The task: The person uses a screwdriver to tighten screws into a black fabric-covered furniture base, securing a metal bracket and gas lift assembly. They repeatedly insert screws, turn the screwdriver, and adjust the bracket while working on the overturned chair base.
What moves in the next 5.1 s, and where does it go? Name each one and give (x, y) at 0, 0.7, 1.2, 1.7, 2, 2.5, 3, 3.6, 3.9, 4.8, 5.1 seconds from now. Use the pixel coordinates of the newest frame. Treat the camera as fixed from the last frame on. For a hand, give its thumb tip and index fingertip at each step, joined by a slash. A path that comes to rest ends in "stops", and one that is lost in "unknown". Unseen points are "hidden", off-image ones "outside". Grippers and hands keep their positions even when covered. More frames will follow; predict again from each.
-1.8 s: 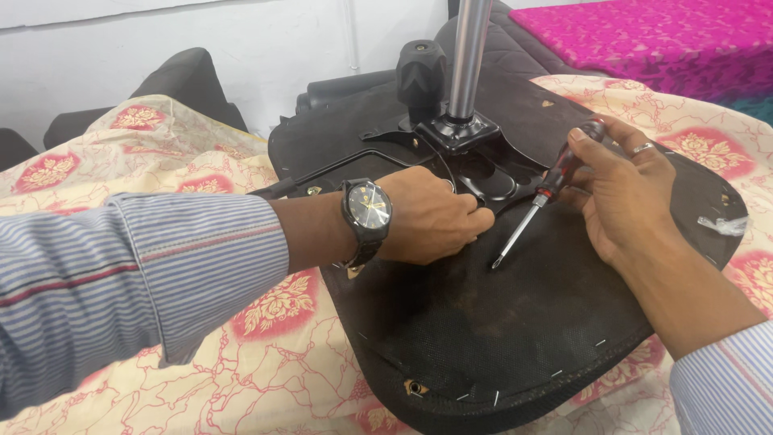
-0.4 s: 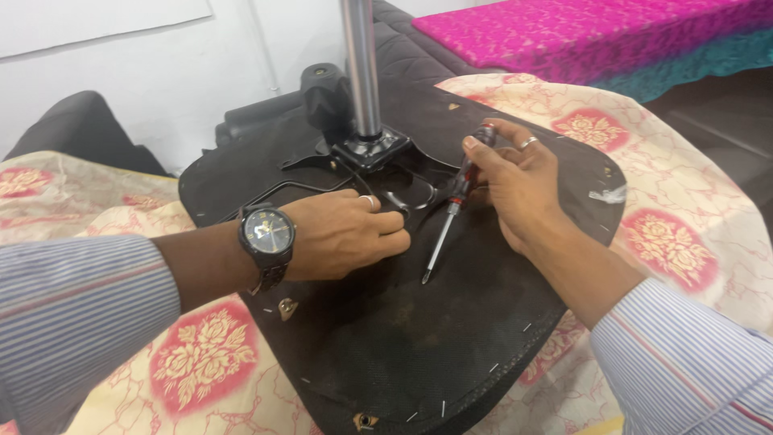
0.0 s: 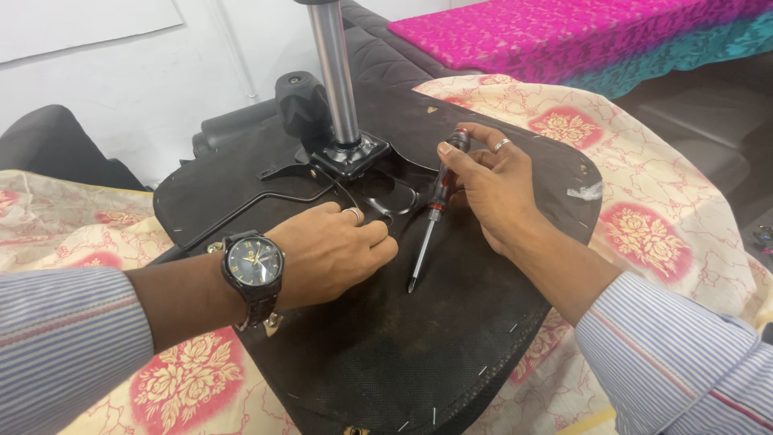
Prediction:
red and black screwdriver: (440, 202) (438, 206) (435, 207) (432, 209) (435, 208) (432, 207) (430, 177) (267, 279) (259, 259) (262, 244) (260, 245)
left hand: (364, 263)/(364, 254) (371, 262)/(374, 250) (365, 263)/(362, 252) (376, 270)/(361, 251) (375, 267)/(362, 250) (360, 271)/(355, 258) (365, 266)/(346, 253) (259, 290)/(276, 325) (259, 276)/(253, 274) (302, 293)/(298, 278) (298, 293)/(298, 280)
right hand: (443, 148)/(456, 129) (444, 149)/(457, 130) (438, 152)/(453, 130) (436, 155)/(450, 135) (440, 154)/(454, 133) (437, 154)/(452, 132) (446, 116)/(466, 97) (340, 208)/(378, 209) (331, 276)/(361, 265) (328, 275)/(341, 266) (330, 276)/(334, 258)

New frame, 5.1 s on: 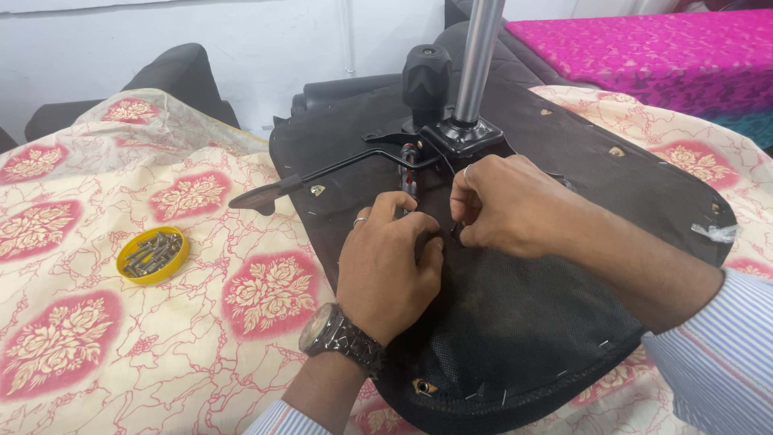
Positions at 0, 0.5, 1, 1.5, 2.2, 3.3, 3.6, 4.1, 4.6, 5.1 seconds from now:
red and black screwdriver: (409, 190) (409, 190) (408, 189) (407, 188) (404, 196) (545, 83) (533, 173) (542, 179) (536, 183) (520, 217)
silver screw: hidden hidden hidden (468, 233) hidden (451, 240) stops
left hand: (434, 244)/(433, 233) (433, 243)/(430, 232) (432, 243)/(430, 234) (428, 244)/(429, 235) (410, 229)/(413, 223) (378, 197)/(381, 195) (369, 206)/(372, 201) (364, 213)/(367, 210) (346, 211)/(350, 205) (174, 239)/(176, 238)
right hand: (464, 237)/(469, 221) (458, 241)/(479, 238) (459, 239)/(462, 208) (464, 240)/(450, 219) (458, 234)/(471, 219) (593, 34)/(576, 62) (568, 141)/(583, 133) (575, 143)/(591, 142) (561, 155)/(560, 163) (488, 168)/(489, 172)

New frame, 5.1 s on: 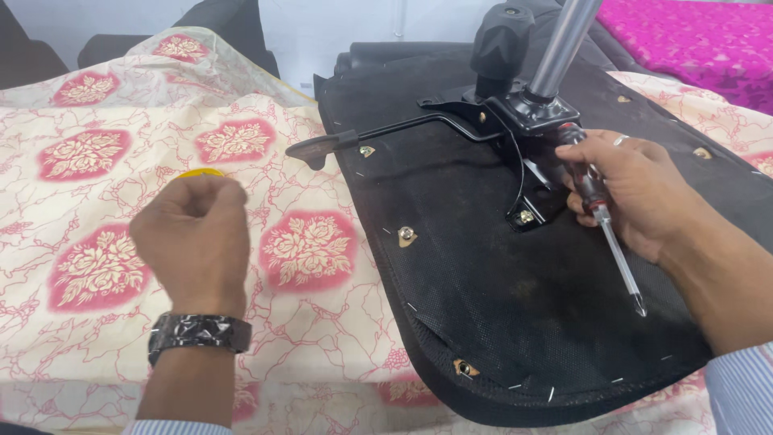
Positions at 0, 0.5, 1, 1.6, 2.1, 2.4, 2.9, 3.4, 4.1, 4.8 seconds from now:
red and black screwdriver: (595, 205) (567, 219) (567, 222) (546, 162) (476, 156) (439, 143) (422, 152) (437, 150) (433, 155) (430, 162)
left hand: (230, 187)/(231, 187) (207, 206)/(186, 200) (217, 196)/(202, 193) (339, 227)/(339, 217) (411, 245)/(398, 229) (407, 248)/(399, 231) (409, 252)/(400, 232) (413, 250)/(399, 234) (424, 246)/(404, 232) (420, 247)/(402, 233)
right hand: (567, 147)/(565, 153) (543, 171)/(551, 155) (545, 175)/(558, 155) (580, 114)/(639, 75) (482, 102)/(566, 27) (426, 98)/(477, 6) (427, 80)/(421, 17) (439, 55)/(449, 6) (410, 82)/outside (400, 97)/outside

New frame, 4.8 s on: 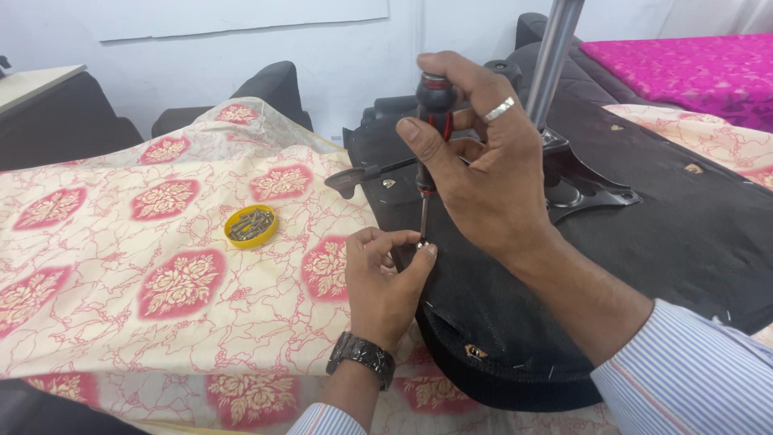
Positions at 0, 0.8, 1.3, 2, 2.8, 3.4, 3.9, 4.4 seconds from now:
red and black screwdriver: (428, 173) (433, 165) (429, 165) (428, 167) (437, 168) (435, 163) (438, 160) (444, 160)
right hand: (403, 129)/(423, 62) (430, 111)/(431, 58) (423, 109)/(428, 50) (429, 113)/(430, 58) (425, 125)/(450, 62) (420, 144)/(439, 47) (415, 161)/(431, 45) (414, 151)/(456, 41)

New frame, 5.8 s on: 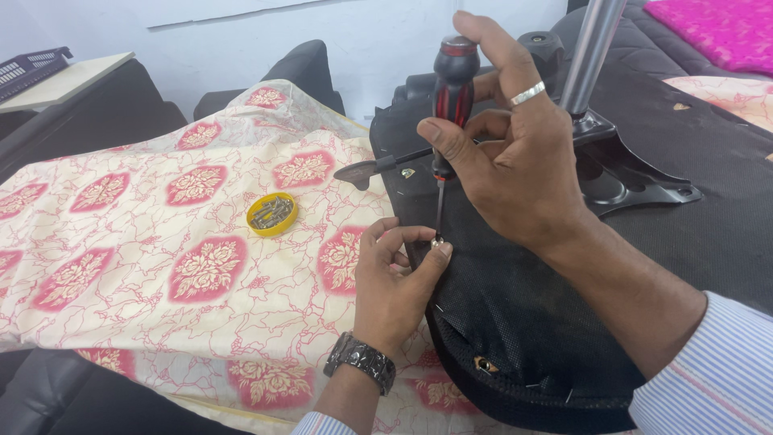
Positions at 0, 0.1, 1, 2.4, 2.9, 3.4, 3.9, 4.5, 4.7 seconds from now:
right hand: (424, 127)/(465, 22) (434, 119)/(472, 14) (413, 143)/(457, 49) (406, 159)/(457, 40) (416, 153)/(475, 48) (434, 123)/(475, 30) (412, 124)/(454, 45) (405, 141)/(453, 56) (410, 130)/(452, 42)

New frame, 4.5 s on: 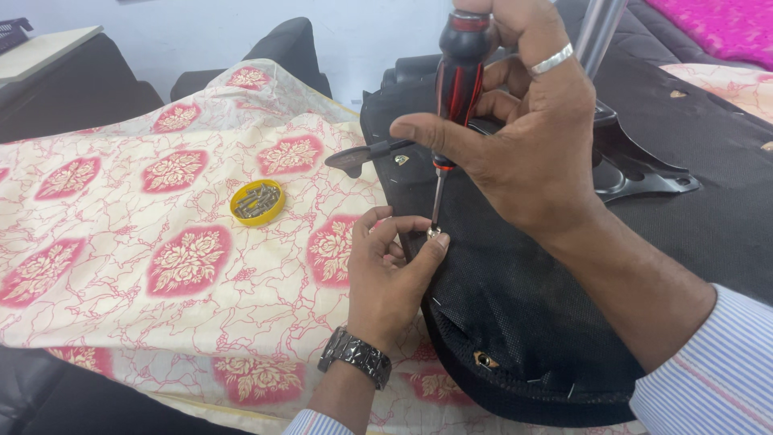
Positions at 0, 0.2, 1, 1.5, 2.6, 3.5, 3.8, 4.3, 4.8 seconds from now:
right hand: (406, 124)/(461, 30) (412, 112)/(460, 15) (419, 107)/(460, 20) (421, 105)/(465, 20) (422, 100)/outside (406, 114)/(449, 1) (430, 103)/outside (448, 91)/outside (448, 76)/outside

